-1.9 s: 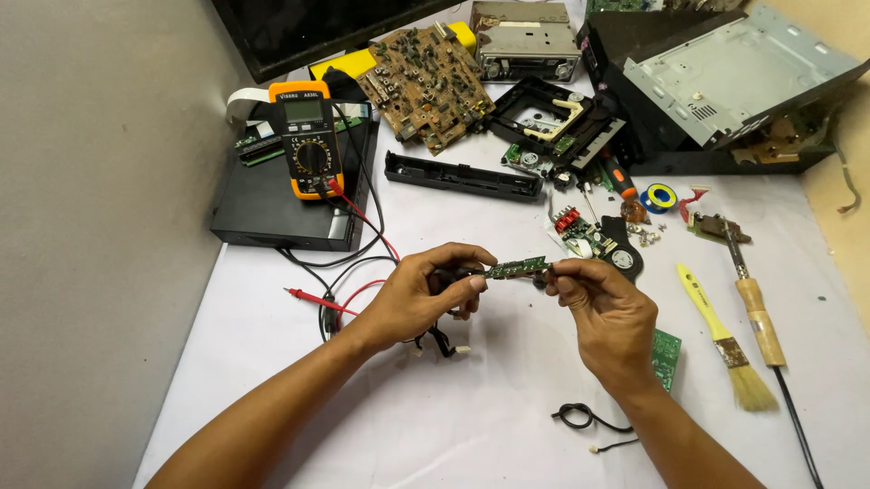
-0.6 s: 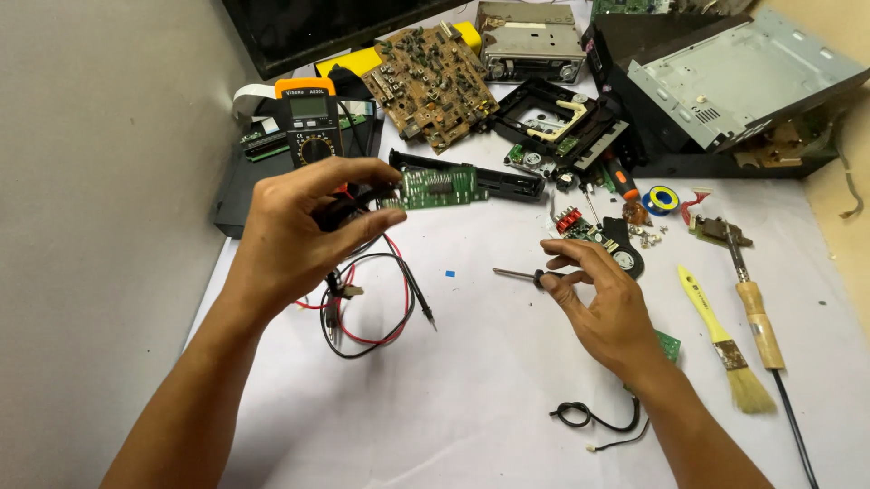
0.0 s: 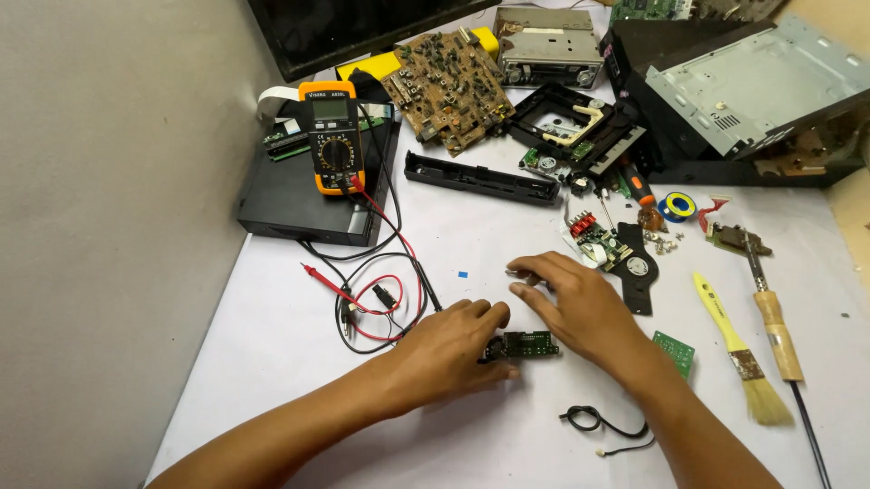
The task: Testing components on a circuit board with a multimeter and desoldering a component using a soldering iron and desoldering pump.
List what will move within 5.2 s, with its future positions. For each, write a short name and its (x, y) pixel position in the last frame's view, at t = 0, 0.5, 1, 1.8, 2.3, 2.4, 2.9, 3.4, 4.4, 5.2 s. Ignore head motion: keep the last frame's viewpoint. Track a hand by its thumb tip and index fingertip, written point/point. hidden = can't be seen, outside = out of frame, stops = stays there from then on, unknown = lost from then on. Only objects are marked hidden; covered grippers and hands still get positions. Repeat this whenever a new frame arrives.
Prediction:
small green circuit board with black wires: (525, 345) (502, 341) stops
left hand: (509, 374)/(501, 329) (328, 163)/(317, 164) (366, 181)/(306, 125) (373, 178)/(324, 134) (344, 171)/(330, 136) (346, 173)/(329, 136) (344, 173)/(328, 137) (345, 174)/(330, 138) (345, 174)/(332, 141) (334, 180)/(320, 153)
right hand: (516, 286)/(510, 266) (422, 302)/(435, 284) (452, 279)/(457, 257) (357, 160)/(370, 159) (345, 154)/(362, 154) (342, 154)/(358, 154) (351, 158)/(353, 138) (350, 144)/(345, 150) (337, 150)/(346, 147) (459, 228)/(462, 223)

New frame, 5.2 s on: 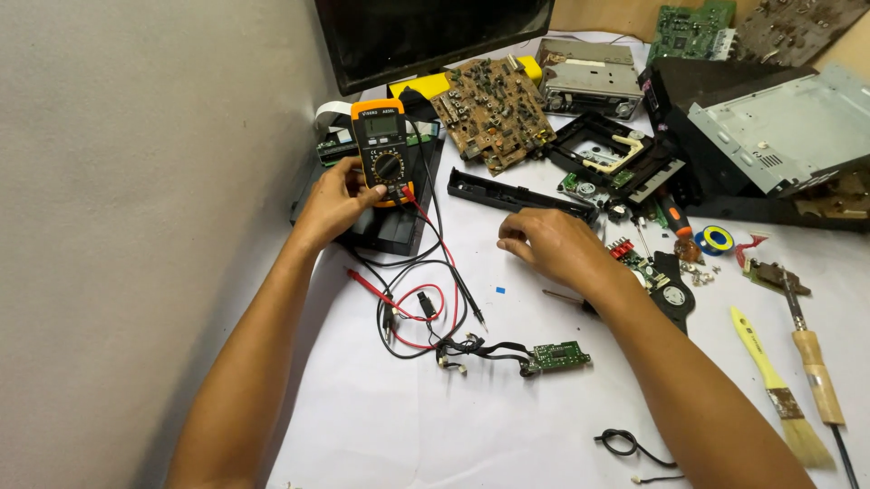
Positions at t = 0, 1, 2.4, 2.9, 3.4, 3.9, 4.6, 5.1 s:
orange and black multimeter: (383, 152) (405, 152) stops
red test probe with lead: (368, 287) (384, 294) (349, 343) (381, 310) (428, 260) (467, 330) (449, 311) (441, 283)
black test probe with lead: (470, 302) (464, 286) (500, 199) (508, 232) (501, 256) (548, 173) (427, 177) (419, 147)
left hand: (385, 190)/(372, 164) (418, 272)/(413, 263) (414, 289)/(430, 266) (437, 226)/(448, 209) (459, 191)/(474, 176) (496, 230)/(485, 215) (448, 192)/(447, 175) (415, 154)/(414, 142)
right hand: (503, 245)/(506, 241) (467, 298)/(478, 290) (483, 204)/(474, 193) (507, 236)/(505, 229) (505, 270)/(499, 250) (555, 179)/(541, 165) (479, 287)/(477, 270) (475, 299)/(472, 282)

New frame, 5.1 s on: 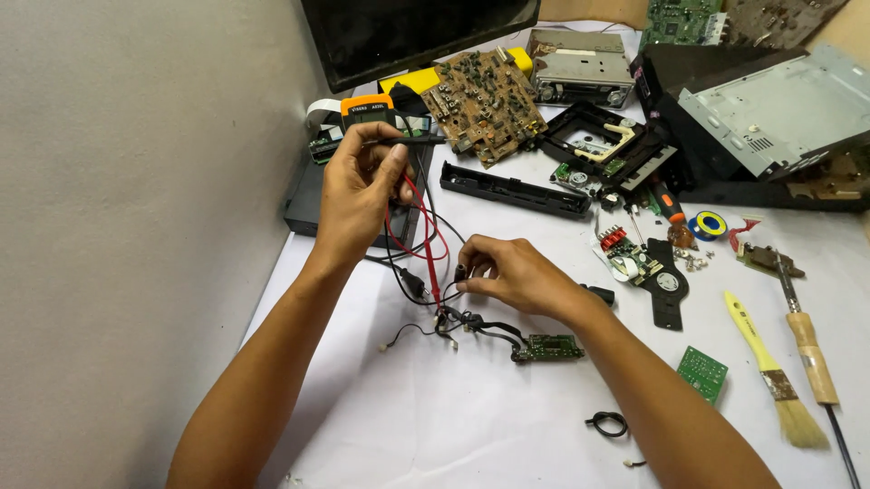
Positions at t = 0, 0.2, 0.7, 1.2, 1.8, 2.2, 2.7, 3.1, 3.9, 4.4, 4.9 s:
red test probe with lead: (432, 274) (420, 279) (400, 281) (454, 341) (646, 273) (618, 291) (605, 316) (607, 318) (614, 320) (605, 326) (601, 333)
black test probe with lead: (404, 140) (388, 112) (388, 121) (408, 148) (484, 207) (531, 289) (537, 315) (523, 307) (533, 321) (529, 321) (522, 318)
left hand: (401, 147)/(401, 136) (386, 137)/(394, 130) (399, 143)/(414, 133) (421, 170)/(430, 148) (469, 196)/(480, 182) (528, 278)/(524, 262) (546, 330)/(564, 319) (524, 316)/(543, 307) (561, 338)/(560, 330) (561, 337)/(561, 328) (559, 341)/(553, 334)
right hand: (467, 290)/(464, 273) (471, 295)/(470, 274) (423, 317)/(412, 300) (463, 338)/(431, 302) (683, 233)/(671, 234) (614, 290)/(612, 281) (608, 311)/(590, 310) (594, 318)/(592, 315) (605, 320)/(595, 317) (589, 328)/(582, 324) (576, 332)/(572, 332)

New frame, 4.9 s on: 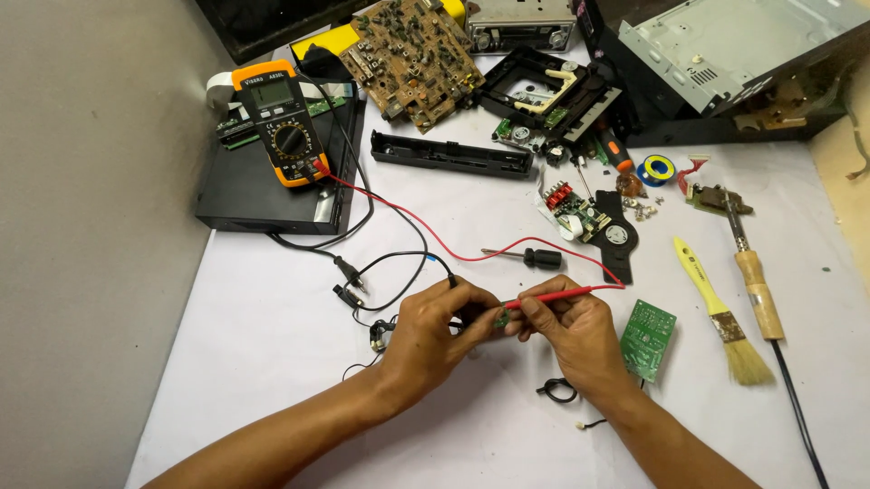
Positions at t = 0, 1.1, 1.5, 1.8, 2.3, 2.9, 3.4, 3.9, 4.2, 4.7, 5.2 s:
red test probe with lead: (548, 297) (546, 303) (546, 296) (559, 281) (521, 331) (491, 364) (518, 325) (566, 280) (562, 282) (565, 293) (558, 296)
black test probe with lead: (459, 295) (461, 296) (461, 291) (448, 277) (474, 274) (484, 286) (460, 265) (460, 277) (456, 283) (472, 296) (466, 297)
left hand: (499, 314)/(493, 307) (496, 317)/(493, 316) (505, 313)/(495, 309) (488, 292)/(482, 282) (510, 286)/(518, 292) (528, 305)/(522, 321) (499, 275)/(513, 269) (478, 300)/(483, 281) (477, 305)/(486, 284) (488, 317)/(493, 295) (487, 314)/(485, 302)
right hand: (523, 300)/(520, 299) (519, 308)/(514, 306) (518, 296)/(514, 296) (543, 278)/(532, 282) (505, 347)/(497, 351) (475, 381)/(481, 392) (504, 345)/(496, 340) (544, 283)/(547, 278) (541, 284)/(543, 281) (543, 297)/(546, 297) (532, 299)/(538, 296)

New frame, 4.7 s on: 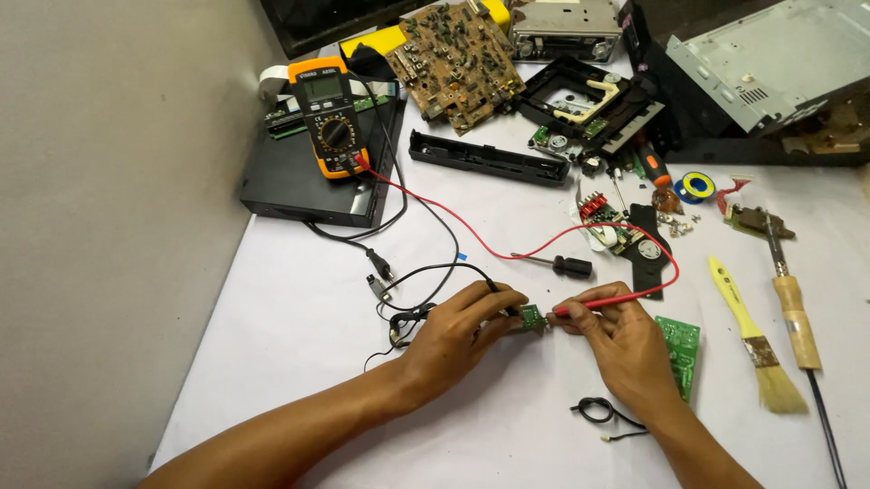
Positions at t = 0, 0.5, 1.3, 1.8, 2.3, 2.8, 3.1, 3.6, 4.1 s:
small green circuit board with black wires: (523, 318) (528, 314) (519, 323) (506, 316) (506, 286) (532, 289) (532, 307) stops
red test probe with lead: (594, 303) (587, 305) (599, 301) (606, 297) (620, 289) (613, 291) (584, 295) stops
black test probe with lead: (502, 297) (495, 298) (444, 247) (463, 282) (453, 254) (499, 281) (502, 293) (467, 265) (475, 276)
left hand: (517, 319)/(523, 298) (515, 317)/(514, 305) (438, 275)/(474, 270) (475, 297)/(474, 303) (466, 263)/(471, 274) (504, 305)/(504, 303) (502, 317)/(508, 310) (478, 281)/(490, 258) (499, 310)/(499, 295)
right hand: (571, 305)/(574, 306) (560, 305)/(566, 304) (581, 299)/(582, 298) (591, 293)/(590, 292) (611, 284)/(607, 285) (597, 291)/(598, 286) (550, 297)/(556, 294) stops

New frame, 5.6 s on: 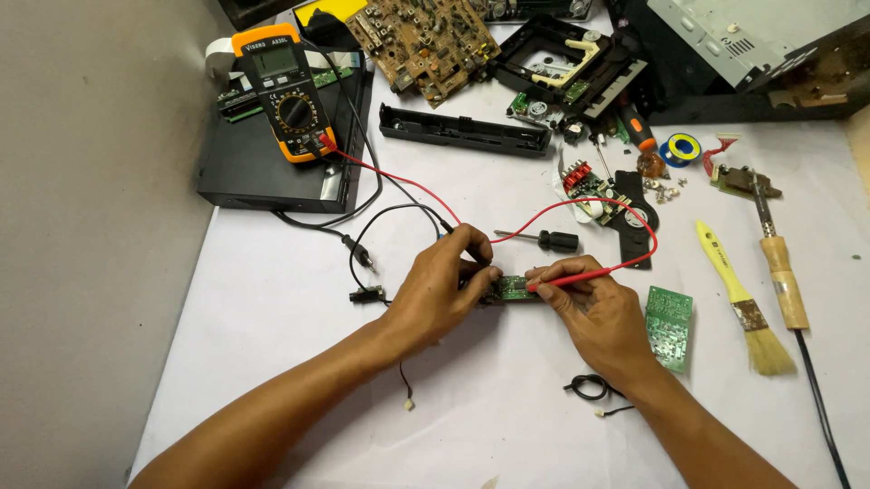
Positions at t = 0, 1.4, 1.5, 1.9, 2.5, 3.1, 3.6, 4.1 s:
black test probe with lead: (461, 244) (458, 249) (459, 250) (457, 248) (449, 259) (451, 259) (460, 254) (461, 256)
left hand: (494, 272)/(489, 255) (492, 271)/(478, 254) (490, 278)/(475, 252) (490, 282)/(489, 267) (485, 286)/(492, 275) stops

